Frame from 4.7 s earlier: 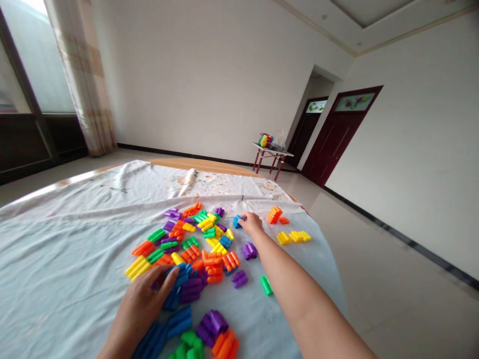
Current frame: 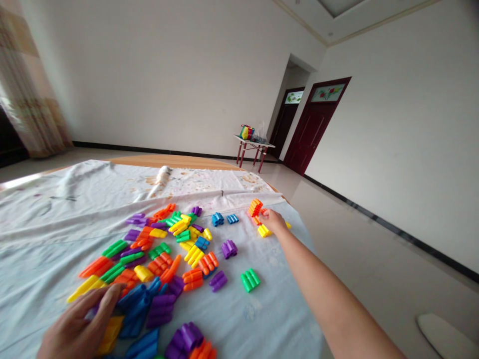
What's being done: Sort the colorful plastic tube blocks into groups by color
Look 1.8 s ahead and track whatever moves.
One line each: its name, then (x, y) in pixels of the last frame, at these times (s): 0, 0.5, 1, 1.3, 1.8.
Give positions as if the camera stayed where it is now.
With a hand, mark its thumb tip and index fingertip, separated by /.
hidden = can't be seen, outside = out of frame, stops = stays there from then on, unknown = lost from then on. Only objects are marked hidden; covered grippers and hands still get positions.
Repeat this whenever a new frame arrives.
right hand: (260, 218)/(264, 216) (262, 234)/(264, 226) (263, 231)/(266, 221) (243, 246)/(241, 238) (219, 271)/(204, 260)

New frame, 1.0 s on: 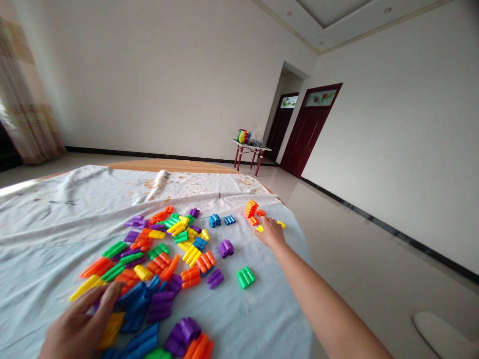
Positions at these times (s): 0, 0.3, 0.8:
left hand: (122, 287)/(121, 288) (121, 289)/(120, 290) (106, 295)/(108, 294)
right hand: (259, 231)/(261, 221) (239, 245)/(237, 237) (216, 268)/(202, 258)

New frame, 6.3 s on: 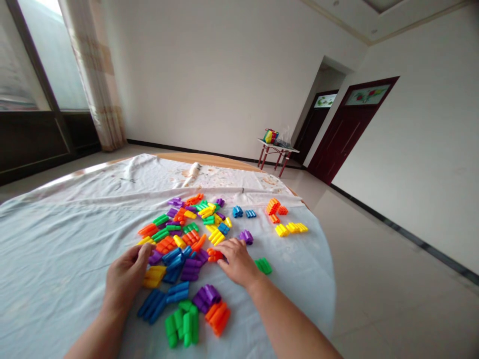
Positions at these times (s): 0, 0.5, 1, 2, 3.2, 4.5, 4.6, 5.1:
blue three-tube block: hidden hidden hidden (228, 250) (228, 250) (249, 237) (261, 231) (264, 232)
orange tube block: (215, 255) (214, 259) (215, 261) (279, 211) (274, 216) stops
right hand: (218, 262)/(211, 251) (213, 269)/(213, 255) (216, 268)/(218, 261) (279, 215)/(279, 216) (243, 240)/(244, 231) (248, 243)/(248, 231) (260, 234)/(261, 227) (262, 235)/(262, 232)

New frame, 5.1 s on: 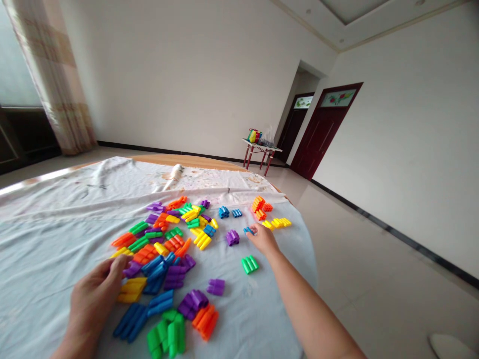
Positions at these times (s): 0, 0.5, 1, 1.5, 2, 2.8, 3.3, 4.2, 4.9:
purple tube block: (198, 300) (198, 300) (198, 300) (198, 300) (198, 300) (201, 284) (202, 275) (243, 230) (250, 236)
blue three-tube block: (251, 230) (246, 234) (240, 211) (236, 212) stops
right hand: (249, 234)/(249, 231) (251, 234)/(249, 231) (241, 215)/(240, 212) (240, 212)/(240, 211) (244, 213)/(240, 210) (200, 289)/(191, 285) (204, 276)/(197, 270) (242, 235)/(242, 228) (249, 237)/(250, 233)

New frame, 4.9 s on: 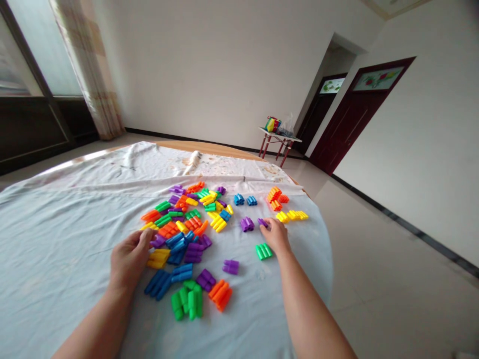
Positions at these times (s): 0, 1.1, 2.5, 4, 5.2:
purple tube block: (194, 253) (194, 253) (243, 228) (264, 223) (267, 223)
right hand: (263, 225)/(263, 221) (205, 257)/(196, 247) (247, 235)/(239, 223) (262, 227)/(254, 218) (267, 227)/(258, 219)

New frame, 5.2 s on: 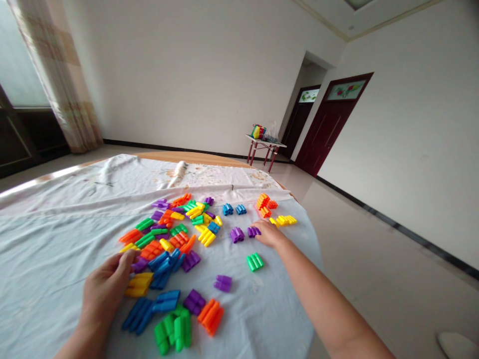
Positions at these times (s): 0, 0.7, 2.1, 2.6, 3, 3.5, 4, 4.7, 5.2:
blue tube block: (176, 259) (176, 259) (193, 268) (209, 261) (207, 264) (218, 240) (229, 205) stops
blue tube block: (162, 274) (162, 274) (179, 271) (203, 276) (198, 280) stops
yellow tube block: (207, 237) (207, 237) (207, 237) (207, 237) (207, 237) (207, 237) (207, 237) (207, 237) (183, 257)
right hand: (258, 236)/(249, 228) (228, 263)/(221, 252) (186, 279)/(181, 268) (208, 264)/(212, 260) (203, 273)/(200, 259) (216, 249)/(217, 231) (227, 209)/(229, 203) (195, 227)/(201, 217) (192, 249)/(196, 235)

